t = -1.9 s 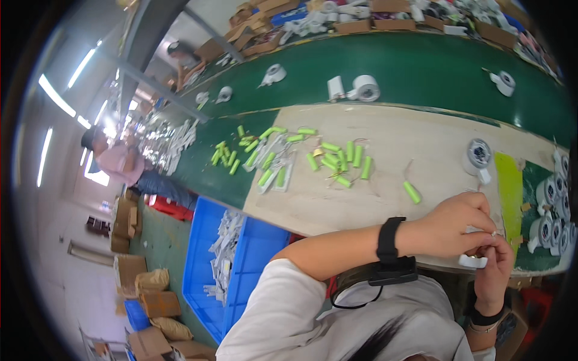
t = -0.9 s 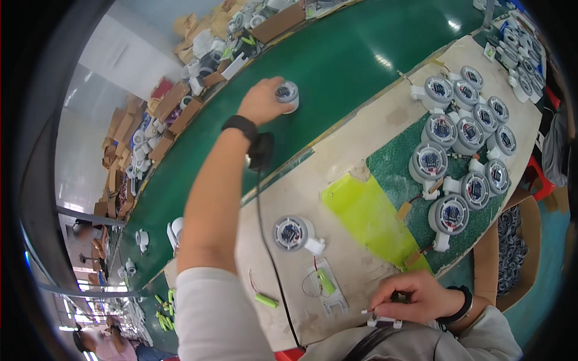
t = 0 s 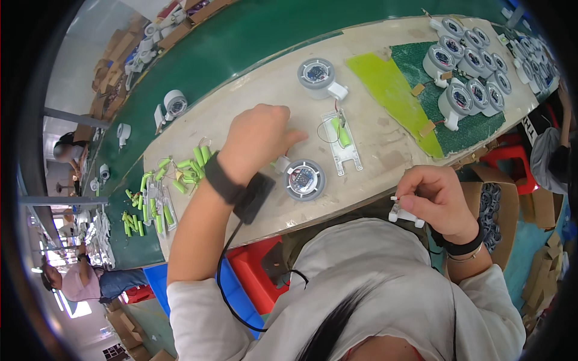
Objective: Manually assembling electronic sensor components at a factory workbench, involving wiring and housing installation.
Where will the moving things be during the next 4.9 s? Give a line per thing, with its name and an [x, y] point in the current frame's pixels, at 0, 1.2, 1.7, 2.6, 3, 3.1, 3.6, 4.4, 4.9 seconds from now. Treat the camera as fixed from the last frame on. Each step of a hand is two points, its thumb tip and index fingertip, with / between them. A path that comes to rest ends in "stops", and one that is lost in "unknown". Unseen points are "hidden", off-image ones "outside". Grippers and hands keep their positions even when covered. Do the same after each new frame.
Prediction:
round white and grey fan head: [304, 180] [301, 207] [304, 212] [288, 199] [291, 227] [294, 232] [313, 246] [332, 242] [330, 243]
white bracket with green battery: [406, 215] [336, 175] [341, 211] [286, 158] [272, 165] [272, 163] [271, 174] [289, 180] [288, 185]
left hand: [293, 130]/[283, 123] [286, 180]/[283, 158] [296, 194]/[292, 179] [247, 185]/[239, 155] [250, 199]/[229, 165] [254, 207]/[231, 170] [254, 208]/[233, 167] [261, 204]/[241, 163] [259, 208]/[242, 167]
right hand: [401, 204]/[398, 200] [307, 176]/[307, 177] [313, 190]/[312, 190] [298, 224]/[302, 177] [307, 236]/[300, 199] [307, 234]/[300, 201] [322, 215]/[304, 215] [336, 190]/[305, 217] [336, 189]/[304, 218]

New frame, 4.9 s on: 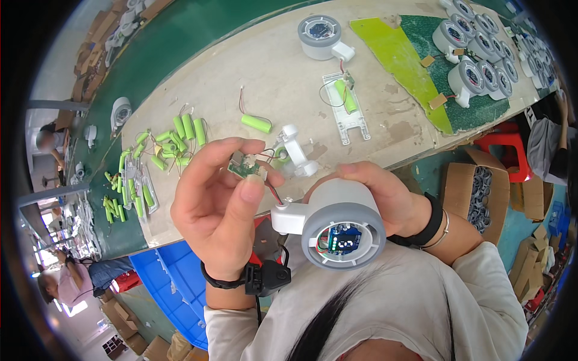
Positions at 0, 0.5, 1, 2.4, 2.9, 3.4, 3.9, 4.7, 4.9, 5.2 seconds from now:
round white and grey fan head: [341, 226] [328, 163] outside [155, 41] stops
white bracket with green battery: [293, 153] [275, 113] outside [147, 62] stops
round white and grey fan head: [450, 37] [450, 37] [450, 37] [450, 37] [450, 37] [450, 37] [450, 37] [392, 71] [392, 70] [405, 75]
white bracket with green battery: hidden hidden hidden [133, 190] [144, 166] [439, 147] [469, 134] [412, 154] [419, 159] [433, 160]
left hand: [255, 185]/[231, 132] [218, 110]/[219, 80] [168, 2]/outside [127, 173]/[126, 171] [136, 169]/[137, 163] [420, 117]/[434, 110] [425, 60]/[421, 50] [345, 126]/[351, 115] [354, 132]/[362, 116] [395, 97]/[406, 60]
right hand: [342, 161]/[305, 195] [334, 121]/[295, 145] [386, 87]/[370, 96] [341, 127]/[339, 147] [280, 146]/[271, 132] [442, 123]/[428, 118] [477, 139]/[471, 130] [410, 148]/[403, 141] [419, 154]/[413, 147] [435, 154]/[432, 147]

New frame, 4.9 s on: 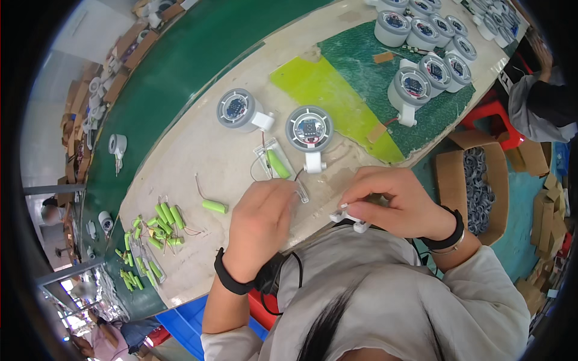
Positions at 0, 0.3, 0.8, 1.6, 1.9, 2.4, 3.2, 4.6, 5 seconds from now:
round white and grey fan head: [309, 128] [324, 128] [308, 87] stops
round white and grey fan head: [410, 88] [410, 88] [410, 88] [410, 88] [406, 88] [392, 102] [396, 111] [393, 115] [388, 116]
white bracket with green battery: [352, 217] [369, 213] [402, 206] [422, 197] [426, 187] [414, 185] [402, 180] [395, 194] [402, 184]
left hand: [291, 199]/[293, 185] [323, 152]/[323, 108] [338, 187]/[344, 162] [401, 111]/[400, 64] [380, 147]/[380, 99] [356, 158]/[359, 142] [376, 164]/[377, 152] [378, 167]/[382, 157] [359, 177]/[365, 165]
right hand: [352, 211]/[345, 205] [371, 205]/[365, 200] [402, 198]/[395, 190] [419, 191]/[415, 186] [423, 182]/[419, 178] [410, 179]/[409, 175] [401, 166]/[403, 163] [394, 177]/[399, 169] [411, 147]/[421, 110]

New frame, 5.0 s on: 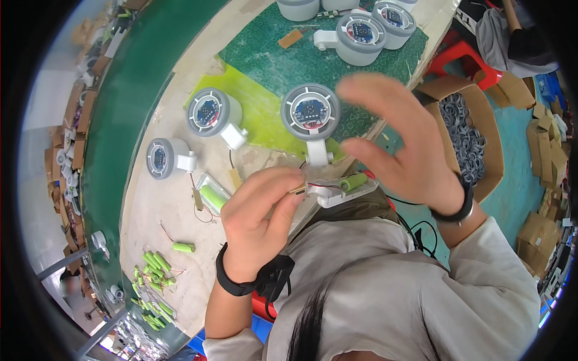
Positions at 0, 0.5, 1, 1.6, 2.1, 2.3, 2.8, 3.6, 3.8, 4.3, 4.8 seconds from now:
round white and grey fan head: [311, 111] [326, 132] [306, 202] [311, 331] outside outside outside [196, 240] [181, 244] [98, 138] [93, 184]
white bracket with green battery: [349, 188] [317, 226] hidden hidden hidden hidden hidden [227, 318] [203, 315] [111, 175] [108, 218]
left hand: [296, 192]/[296, 179] [306, 237]/[302, 188] [281, 300]/[295, 263] [271, 358]/[273, 342] outside outside outside [194, 328]/[203, 298] [152, 315]/[162, 280] [89, 147]/[97, 145] [147, 281]/[143, 273]
right hand: [346, 144]/[343, 95] [323, 187]/[314, 76] [301, 271]/[239, 196] unknown

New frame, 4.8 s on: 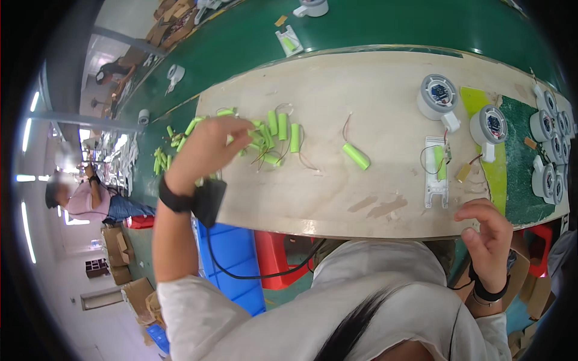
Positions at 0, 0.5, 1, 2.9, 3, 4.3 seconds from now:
round white and grey fan head: [545, 180] [545, 180] [545, 180] [545, 180] [545, 180] [525, 193]
white bracket with green battery: [197, 180] [197, 180] [198, 181] [525, 239] [527, 234] [529, 230]
left hand: [245, 137]/[248, 126] [212, 174]/[202, 172] [209, 185]/[200, 179] [518, 195]/[526, 167] [524, 181]/[532, 157] [504, 208]/[505, 201]
right hand: [463, 235]/[464, 215] [413, 260]/[418, 240] [400, 260]/[400, 244] [513, 225]/[514, 218] [514, 223]/[514, 218] [509, 223]/[512, 221]

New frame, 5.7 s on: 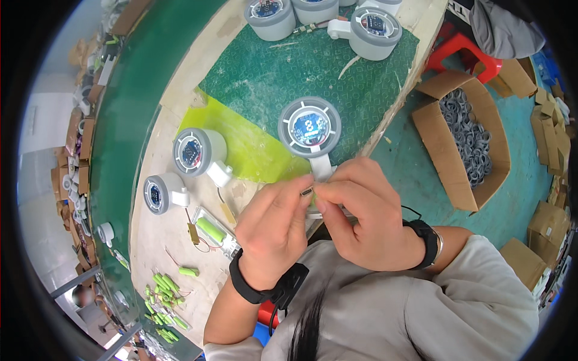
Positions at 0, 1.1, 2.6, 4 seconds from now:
round white and grey fan head: [310, 127] [295, 184] hidden [103, 196]
white bracket with green battery: [315, 204] [322, 246] [270, 355] [121, 213]
left hand: [303, 193]/[305, 175] [271, 281]/[284, 246] outside [101, 219]/[104, 212]
right hand: [325, 201]/[323, 190] [290, 255]/[263, 145] outside [227, 278]/[206, 263]

